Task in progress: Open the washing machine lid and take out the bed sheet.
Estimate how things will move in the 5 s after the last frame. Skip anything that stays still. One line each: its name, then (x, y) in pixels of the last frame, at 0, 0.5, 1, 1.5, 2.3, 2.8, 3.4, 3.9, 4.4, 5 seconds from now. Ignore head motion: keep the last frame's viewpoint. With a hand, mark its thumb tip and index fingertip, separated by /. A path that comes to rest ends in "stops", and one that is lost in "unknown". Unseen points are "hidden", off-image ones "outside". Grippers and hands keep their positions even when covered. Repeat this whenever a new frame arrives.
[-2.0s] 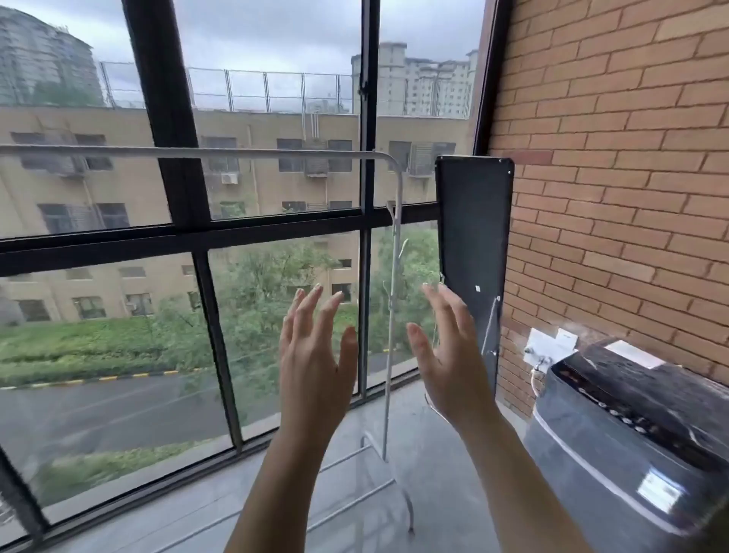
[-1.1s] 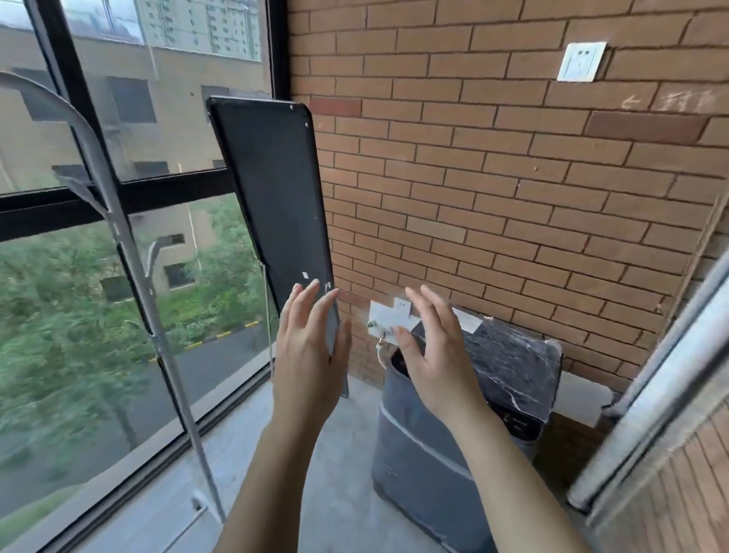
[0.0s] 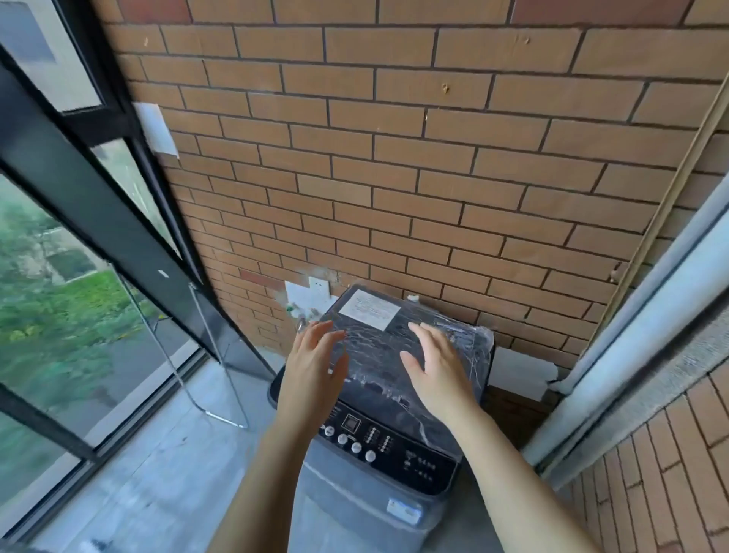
dark translucent washing machine lid: (396, 359) (396, 359) (387, 344) (387, 316) (395, 260) (413, 232) (432, 212) (441, 214) stops
pale floral bed sheet: hidden hidden hidden (386, 385) (386, 385) (386, 385) (386, 385) (386, 385) (386, 385) (387, 406)
left hand: (341, 356)/(342, 336) (344, 367)/(349, 356) (343, 372)/(349, 353) (347, 351)/(356, 327) (374, 262)/(381, 248) (388, 247)/(401, 216) (405, 244)/(414, 215) (397, 263)/(404, 233) (370, 360)/(380, 340) (367, 380)/(369, 358)
right hand: (402, 349)/(409, 320) (375, 379)/(377, 361) (368, 366)/(370, 366) (379, 352)/(374, 320) (411, 318)/(412, 275) (440, 289)/(441, 252) (469, 260)/(470, 229) (455, 288)/(454, 258) (414, 385)/(408, 354) (399, 382)/(389, 380)

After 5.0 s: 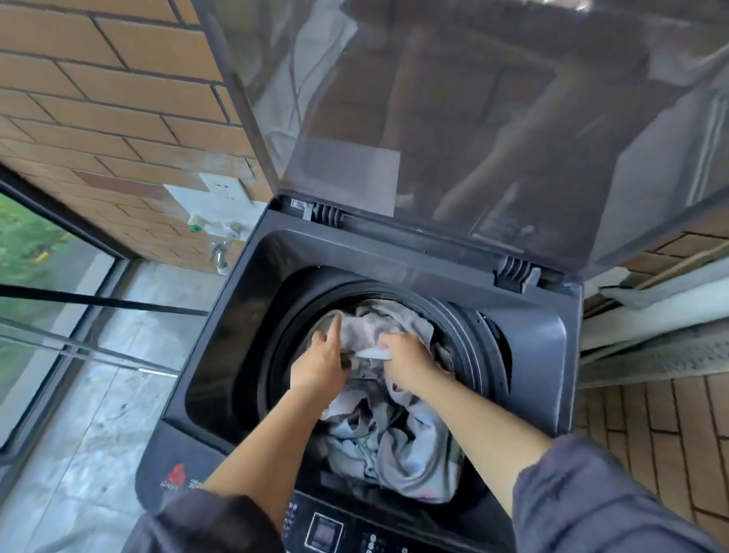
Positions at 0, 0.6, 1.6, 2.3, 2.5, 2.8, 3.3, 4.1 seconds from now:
pale floral bed sheet: (382, 405) (389, 403) hidden (358, 390) hidden hidden hidden hidden
left hand: (341, 362)/(336, 319) (363, 308)/(376, 307) unknown
right hand: (395, 356)/(379, 357) (387, 367)/(389, 276) (390, 284)/(390, 81) (452, 137)/outside (378, 122)/outside unknown

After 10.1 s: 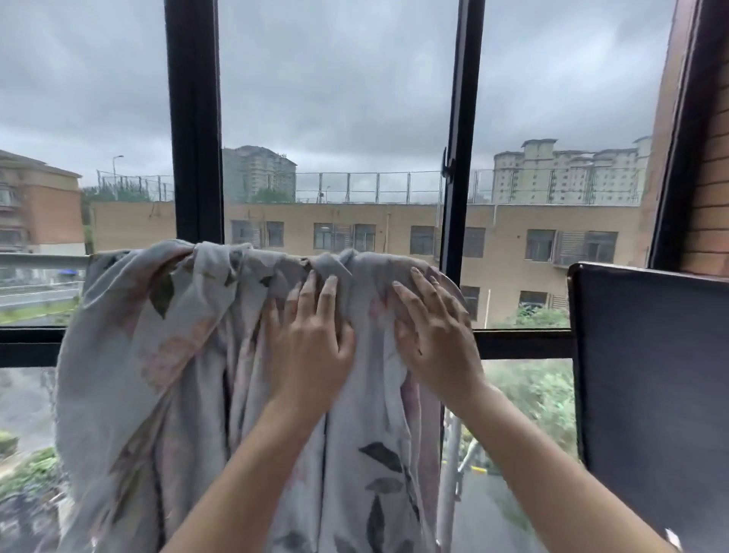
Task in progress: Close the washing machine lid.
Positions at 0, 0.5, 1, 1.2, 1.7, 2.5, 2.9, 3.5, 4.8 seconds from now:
pale floral bed sheet: (262, 393) (271, 511) stops
left hand: (343, 320)/(328, 278) outside outside outside unknown
right hand: (399, 317)/(397, 285) outside unknown

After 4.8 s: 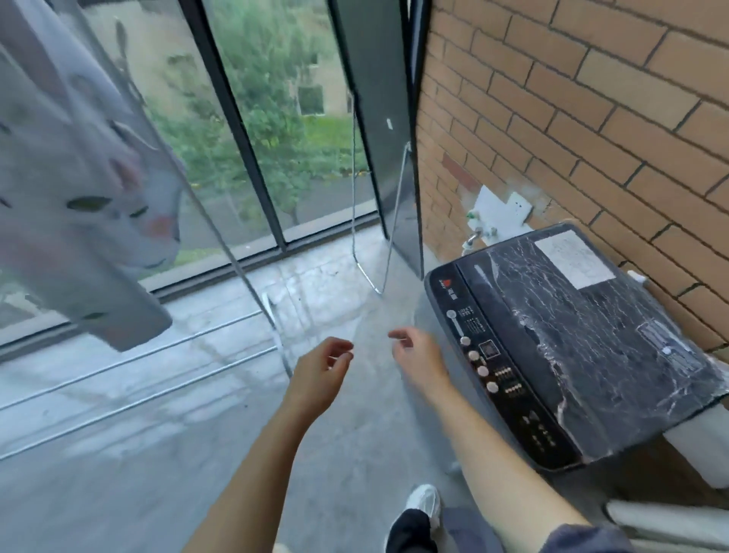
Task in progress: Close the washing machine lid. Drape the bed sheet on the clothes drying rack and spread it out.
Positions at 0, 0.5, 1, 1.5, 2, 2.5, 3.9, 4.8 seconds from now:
pale floral bed sheet: (74, 182) (74, 182) (74, 182) outside outside outside outside outside
left hand: (348, 356)/(355, 351) (16, 377)/(17, 369) outside outside outside outside outside outside
right hand: (397, 346)/(386, 337) (119, 344)/(99, 338) outside outside outside outside outside outside

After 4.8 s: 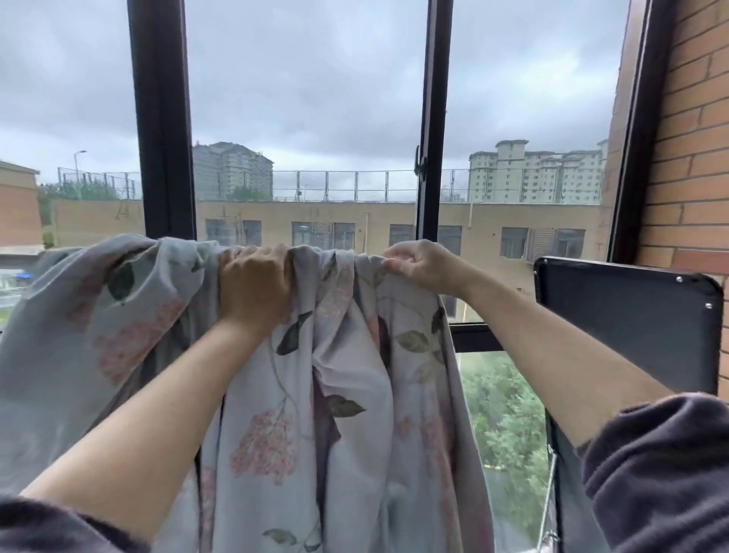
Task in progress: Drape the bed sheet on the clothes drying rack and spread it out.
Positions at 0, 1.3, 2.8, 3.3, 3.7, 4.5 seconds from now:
pale floral bed sheet: (262, 393) (223, 369) (172, 382) (149, 393) (135, 388) (111, 380)
left hand: (280, 258)/(276, 274) (41, 229)/(20, 252) outside outside outside (56, 279)/(60, 246)
right hand: (382, 259)/(379, 266) (112, 244)/(134, 262) (111, 237)/(152, 238) (148, 276)/(130, 238) (161, 235)/(164, 237) (165, 217)/(175, 216)

